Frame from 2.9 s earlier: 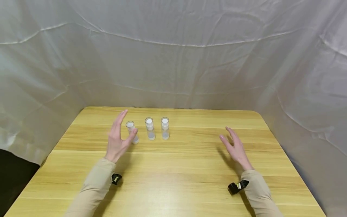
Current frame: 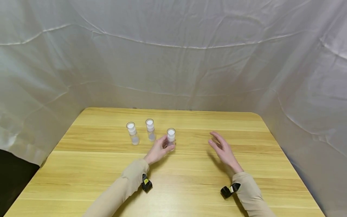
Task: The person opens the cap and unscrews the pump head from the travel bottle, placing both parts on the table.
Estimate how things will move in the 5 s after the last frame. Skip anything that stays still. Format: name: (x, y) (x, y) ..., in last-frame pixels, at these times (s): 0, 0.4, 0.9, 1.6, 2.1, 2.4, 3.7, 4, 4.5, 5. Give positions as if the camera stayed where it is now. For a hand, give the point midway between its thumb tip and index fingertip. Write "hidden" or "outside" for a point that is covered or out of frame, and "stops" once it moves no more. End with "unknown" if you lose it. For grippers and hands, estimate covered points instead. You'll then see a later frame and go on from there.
clear travel bottle: (171, 142) (177, 151) (181, 156) (183, 159) stops
clear plastic cap: (171, 132) (178, 141) (182, 146) (184, 148) (184, 148) (184, 148) (215, 135) (218, 136) (218, 139) (218, 139)
white pump head: (171, 134) (178, 144) (182, 148) (184, 150) stops
left hand: (176, 142) (181, 151) (186, 156) (188, 157) stops
right hand: (211, 137) (205, 138) (192, 145) (185, 152) (185, 152) (185, 152) (215, 134) (218, 135) stops

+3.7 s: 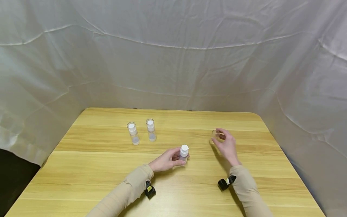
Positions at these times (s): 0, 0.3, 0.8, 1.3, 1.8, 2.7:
right hand: (215, 134) (218, 135) (219, 137) (219, 137) (214, 135) (183, 151)

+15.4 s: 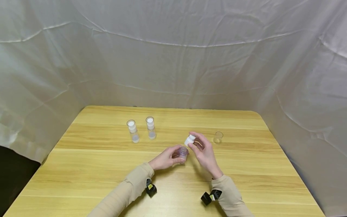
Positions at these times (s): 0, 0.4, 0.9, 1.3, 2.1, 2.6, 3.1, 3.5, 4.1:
clear travel bottle: (183, 154) (183, 154) (183, 154) (184, 154) (183, 154) (183, 154) (183, 154) (179, 138) (178, 130)
white pump head: (190, 140) (197, 139) (200, 137) stops
left hand: (188, 155) (188, 156) (188, 156) (188, 156) (188, 156) (188, 156) (188, 154) (183, 138) (181, 129)
right hand: (190, 139) (197, 137) (199, 137) (198, 137) (199, 136) (199, 135) (201, 135) (201, 142) (203, 143)

